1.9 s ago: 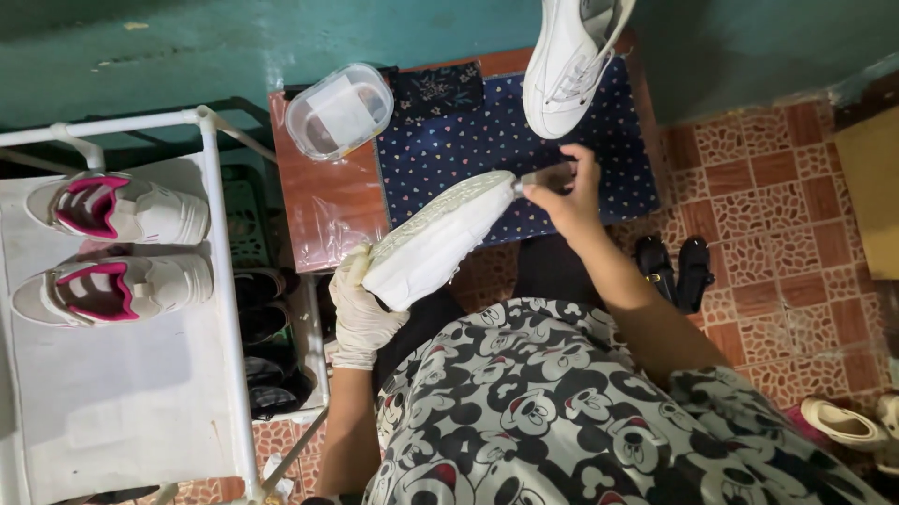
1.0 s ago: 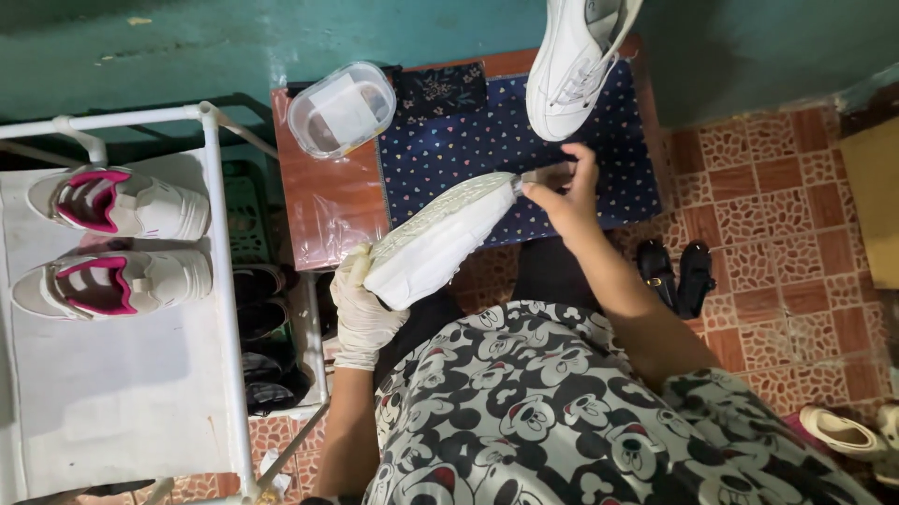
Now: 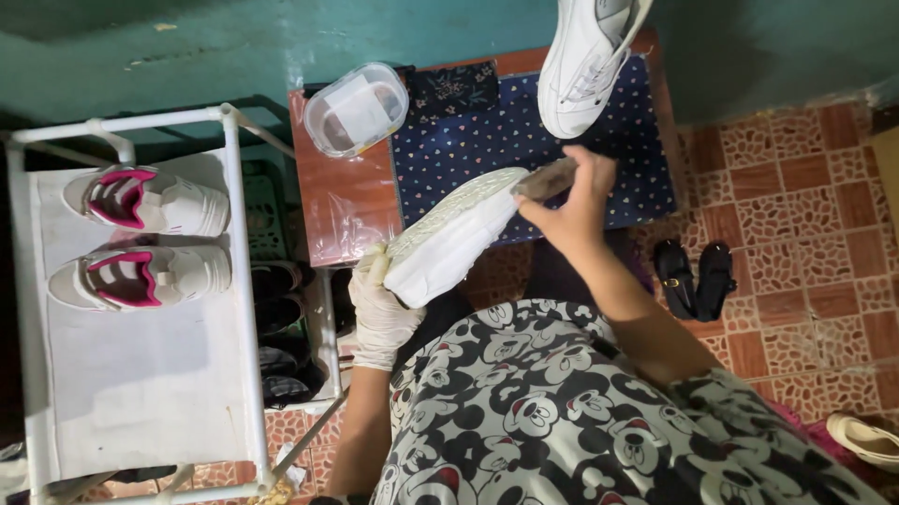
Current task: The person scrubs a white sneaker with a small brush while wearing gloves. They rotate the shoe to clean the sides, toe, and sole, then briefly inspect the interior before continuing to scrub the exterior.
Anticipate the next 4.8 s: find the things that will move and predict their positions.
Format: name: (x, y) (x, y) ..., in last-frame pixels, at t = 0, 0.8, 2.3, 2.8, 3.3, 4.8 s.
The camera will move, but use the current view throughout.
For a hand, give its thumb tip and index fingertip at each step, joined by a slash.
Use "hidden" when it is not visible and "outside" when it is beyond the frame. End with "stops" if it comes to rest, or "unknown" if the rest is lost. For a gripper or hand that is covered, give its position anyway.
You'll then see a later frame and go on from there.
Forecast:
small wooden scrub brush: (544, 181) (510, 213) (521, 194) (538, 179) (552, 166) (537, 177)
left hand: (419, 285)/(385, 256) (412, 293)/(390, 257) (417, 303)/(388, 246) (420, 300)/(388, 248) (427, 296)/(385, 241) (439, 300)/(384, 241)
right hand: (525, 202)/(566, 151) (493, 245)/(527, 181) (503, 225)/(535, 158) (521, 205)/(555, 149) (524, 193)/(581, 138) (511, 201)/(564, 155)

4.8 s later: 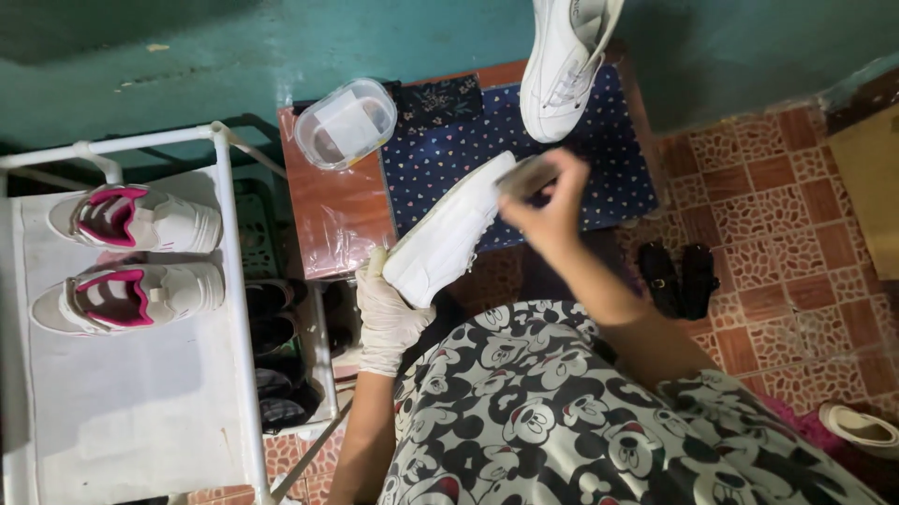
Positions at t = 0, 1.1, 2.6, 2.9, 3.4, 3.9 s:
small wooden scrub brush: (525, 178) (530, 165) (502, 185) (502, 190) (539, 160) (489, 201)
left hand: (438, 302)/(380, 247) (443, 303)/(385, 247) (451, 300)/(395, 250) (445, 304)/(393, 250) (454, 297)/(400, 248) (456, 294)/(400, 246)
right hand: (502, 203)/(550, 156) (505, 190)/(558, 139) (479, 211)/(515, 154) (482, 217)/(516, 158) (517, 172)/(563, 131) (470, 234)/(497, 171)

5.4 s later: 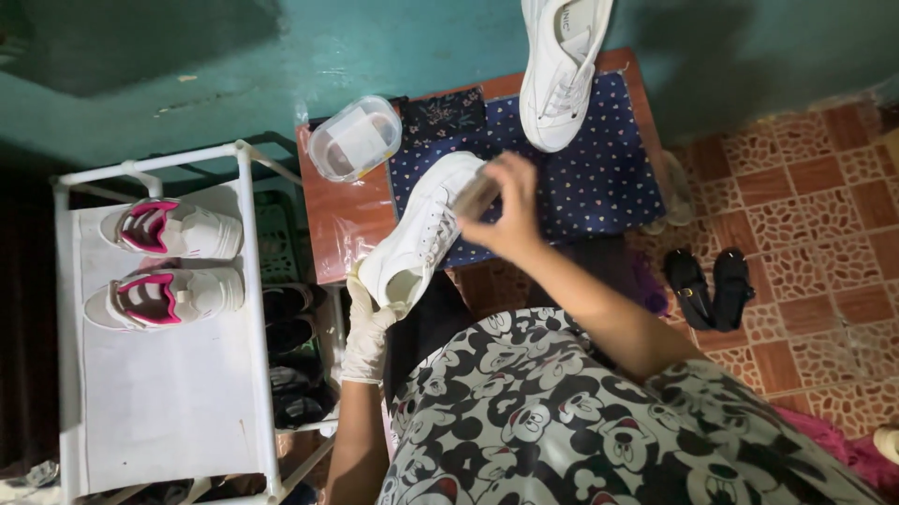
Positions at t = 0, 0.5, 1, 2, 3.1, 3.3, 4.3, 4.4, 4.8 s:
small wooden scrub brush: (475, 195) (491, 187) (488, 219) (476, 201) (448, 246) (464, 215) (451, 233) (457, 227) (480, 195)
left hand: (412, 298)/(360, 253) (402, 289)/(359, 249) (400, 290)/(359, 251) (404, 288)/(360, 255) (409, 281)/(364, 252) stops
right hand: (457, 219)/(486, 169) (478, 224)/(504, 153) (481, 251)/(495, 200) (458, 232)/(484, 184) (437, 278)/(451, 219) (448, 247)/(475, 188) (443, 272)/(458, 211) (447, 256)/(469, 197) (463, 225)/(494, 172)

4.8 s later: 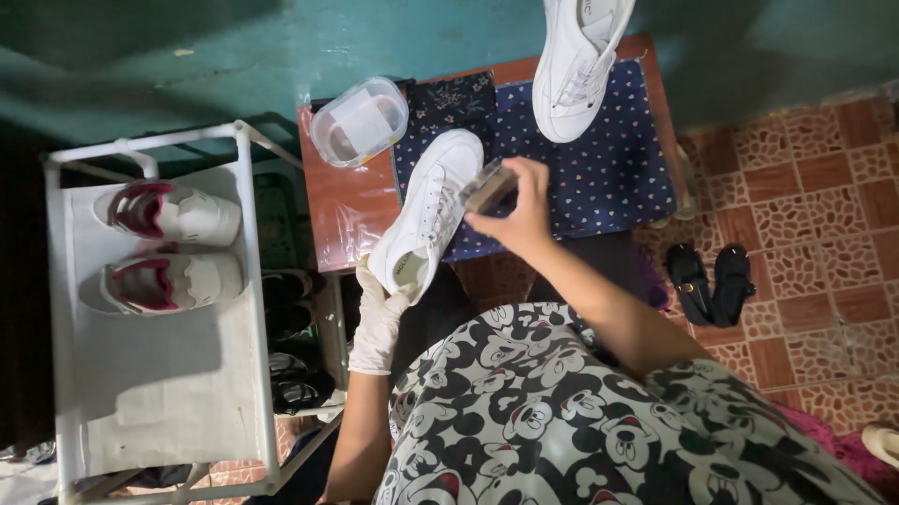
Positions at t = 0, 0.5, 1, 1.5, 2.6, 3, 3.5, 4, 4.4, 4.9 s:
white lace-up sneaker: (426, 215) (430, 192) (444, 203) (434, 198) (435, 206) (434, 211) (432, 209) (436, 210) stops
small wooden scrub brush: (489, 188) (483, 193) (477, 205) (455, 236) (464, 215) (467, 210) (445, 248) (475, 204) (483, 175) (449, 230)
left hand: (418, 276)/(369, 244) (435, 260)/(361, 223) (448, 266)/(373, 228) (453, 262)/(381, 219) (462, 281)/(395, 232) (464, 281)/(396, 232) (459, 277)/(384, 229) (454, 288)/(381, 235) (452, 287)/(376, 237) (448, 295)/(384, 242)
right hand: (469, 218)/(504, 165) (466, 231)/(502, 156) (469, 231)/(480, 180) (443, 266)/(454, 212) (454, 252)/(464, 185) (458, 240)/(469, 176) (439, 284)/(439, 215) (465, 231)/(478, 170) (472, 206)/(493, 141) (437, 246)/(430, 187)

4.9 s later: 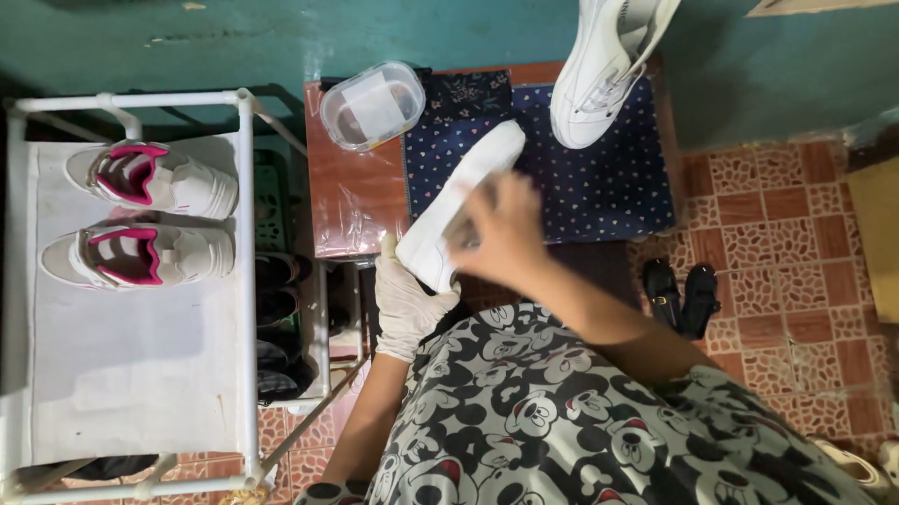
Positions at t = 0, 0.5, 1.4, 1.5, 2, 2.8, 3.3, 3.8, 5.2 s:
white lace-up sneaker: (454, 205) (468, 200) (456, 207) (445, 209) (410, 210) (462, 174) (465, 157) (457, 155) (450, 153)
small wooden scrub brush: (465, 227) (440, 258) (462, 222) (496, 175) (571, 161) (519, 177) (491, 179) (476, 170) (482, 188)
left hand: (456, 293)/(393, 235) (459, 293)/(397, 238) (453, 297)/(391, 239) (466, 283)/(405, 224) (352, 247)/(316, 214) (461, 194)/(412, 141) (462, 132)/(418, 79) (454, 138)/(412, 100) (454, 133)/(405, 86)
right hand: (450, 243)/(452, 182) (428, 282)/(414, 216) (459, 253)/(459, 189) (482, 208)/(509, 136) (545, 191)/(605, 125) (504, 209)/(548, 142) (477, 186)/(508, 138) (465, 178)/(493, 126) (469, 206)/(494, 150)

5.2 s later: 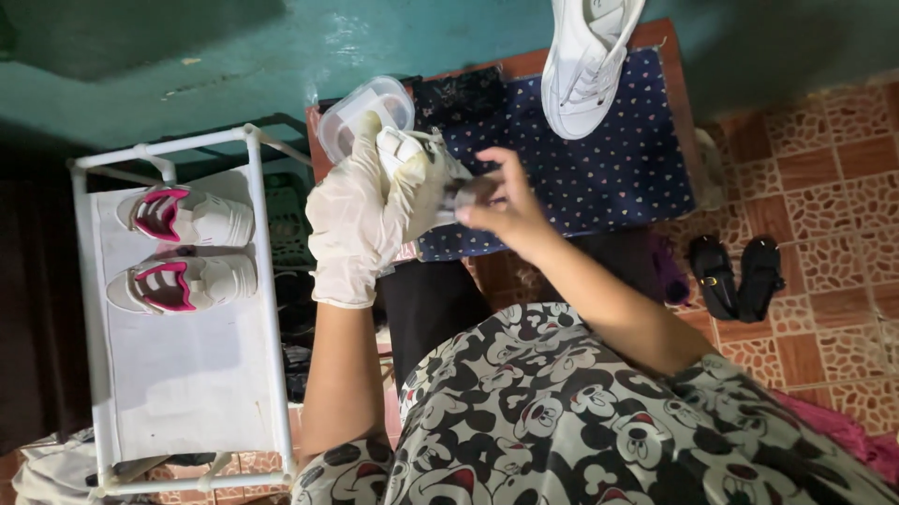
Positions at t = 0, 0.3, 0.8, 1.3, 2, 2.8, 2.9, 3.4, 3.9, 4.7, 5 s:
small wooden scrub brush: (469, 195) (457, 191) (468, 174) (461, 195) (467, 192) (477, 193) (478, 193) (476, 179) (469, 174) (469, 194) (464, 194)
left hand: (414, 154)/(368, 111) (409, 157)/(368, 115) (418, 164)/(381, 119) (421, 177)/(389, 133) (423, 179)/(393, 125) (424, 195)/(390, 125) (423, 186)/(388, 120) (426, 163)/(390, 116) (426, 167)/(395, 127) (428, 161)/(397, 114) (412, 168)/(389, 126)
right hand: (455, 215)/(480, 154) (449, 220)/(475, 145) (453, 191)/(486, 134) (449, 237)/(474, 146) (467, 245)/(484, 151) (479, 215)/(503, 158) (472, 217)/(505, 161) (467, 199)/(502, 149) (463, 198)/(497, 136) (468, 237)/(499, 154) (463, 235)/(499, 157)

